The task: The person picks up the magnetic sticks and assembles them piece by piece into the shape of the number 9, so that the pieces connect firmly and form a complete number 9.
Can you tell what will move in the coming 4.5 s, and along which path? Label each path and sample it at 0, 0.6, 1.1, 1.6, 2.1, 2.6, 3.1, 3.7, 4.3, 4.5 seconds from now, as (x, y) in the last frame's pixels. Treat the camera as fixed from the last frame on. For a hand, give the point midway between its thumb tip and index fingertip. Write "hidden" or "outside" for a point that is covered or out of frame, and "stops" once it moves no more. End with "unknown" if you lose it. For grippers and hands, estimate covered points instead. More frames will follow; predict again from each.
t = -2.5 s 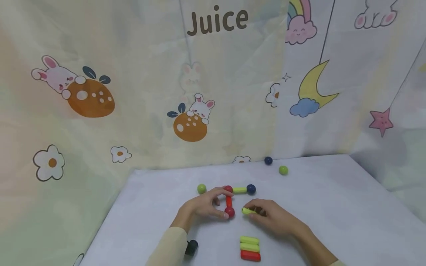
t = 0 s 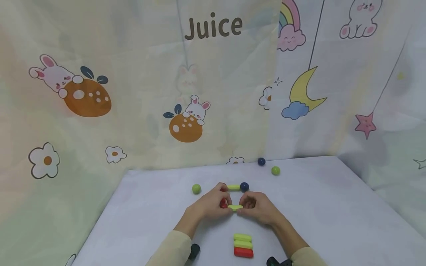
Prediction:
yellow-green magnetic stick: (243, 237) (243, 237) (243, 237) (243, 237) (243, 237) (243, 237) (245, 234) (256, 218) (253, 208) (250, 204)
left hand: (232, 210) (231, 211) (232, 210) (231, 210) (231, 209) (231, 210) (232, 209) (235, 203) (234, 188) (234, 188)
right hand: (241, 210) (240, 208) (237, 222) (239, 231) (242, 229) (242, 233) (245, 235) (253, 220) (252, 210) (250, 205)

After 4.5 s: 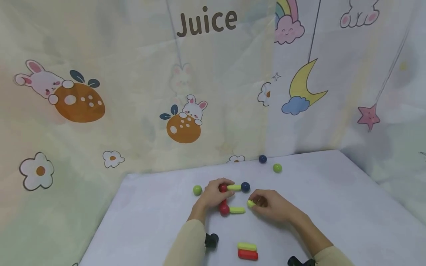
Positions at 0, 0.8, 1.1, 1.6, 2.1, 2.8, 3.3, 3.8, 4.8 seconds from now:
yellow-green magnetic stick: (252, 205) (249, 197) stops
dark blue magnetic ball: (262, 159) (262, 159) (262, 159) (262, 159) (262, 159) (262, 159) (262, 159) (258, 164) (260, 177)
right hand: (252, 206) (249, 195) (250, 194) (249, 195) (249, 194) (256, 172) (257, 166) (257, 168) (260, 179)

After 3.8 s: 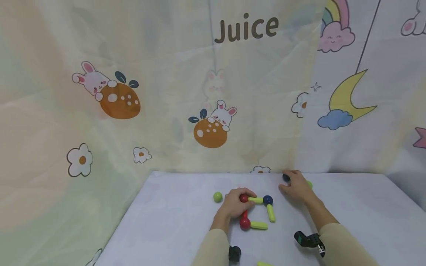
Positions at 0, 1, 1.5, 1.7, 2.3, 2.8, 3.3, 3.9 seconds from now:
dark blue magnetic ball: (286, 177) (288, 192) (288, 199) (290, 201) (290, 205) (286, 216) (280, 223) (273, 224)
left hand: (257, 202) (257, 201) (257, 197) (257, 198) (254, 210) (259, 226) stops
right hand: (284, 181) (286, 193) (286, 200) (288, 201) (288, 207) (285, 217) (280, 226) (273, 228)

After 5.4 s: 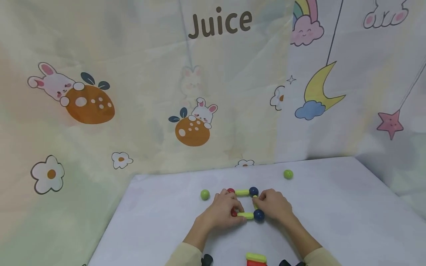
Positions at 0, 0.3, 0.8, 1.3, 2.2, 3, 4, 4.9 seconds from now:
left hand: (246, 220) (246, 220) (247, 218) (242, 210) stops
right hand: (259, 205) (260, 203) (260, 202) (258, 200) (259, 202) (261, 209) (252, 240) (252, 259)

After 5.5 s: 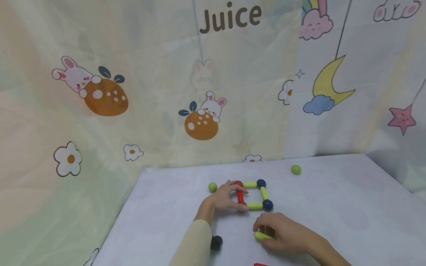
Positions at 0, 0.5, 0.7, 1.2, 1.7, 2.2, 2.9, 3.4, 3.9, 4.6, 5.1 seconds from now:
yellow-green magnetic stick: (263, 236) (266, 223) (267, 221) (273, 222) (275, 221) (273, 219) stops
green magnetic ball: (296, 169) (296, 169) (296, 169) (296, 169) (296, 169) (296, 169) (296, 169) (296, 169) (296, 169) (296, 169) (297, 179)
right hand: (259, 239) (263, 227) (265, 224) (271, 215) (275, 211) (274, 209) (276, 203) (284, 189) (290, 181) (293, 174) (294, 182)

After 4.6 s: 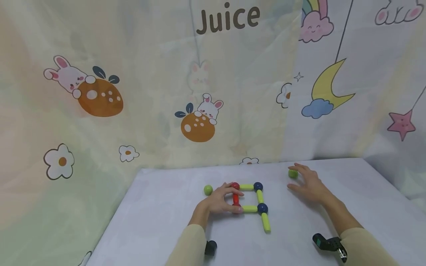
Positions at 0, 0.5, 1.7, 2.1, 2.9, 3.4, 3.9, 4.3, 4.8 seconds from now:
green magnetic ball: (293, 173) (294, 183) (293, 203) (288, 209) (282, 223) (282, 235) (276, 242) (272, 238) (272, 238)
left hand: (244, 204) (245, 205) (249, 207) (254, 213) (266, 222) (269, 225) stops
right hand: (290, 178) (291, 186) (290, 205) (286, 210) (282, 226) (284, 239) (278, 245) (276, 243) (275, 242)

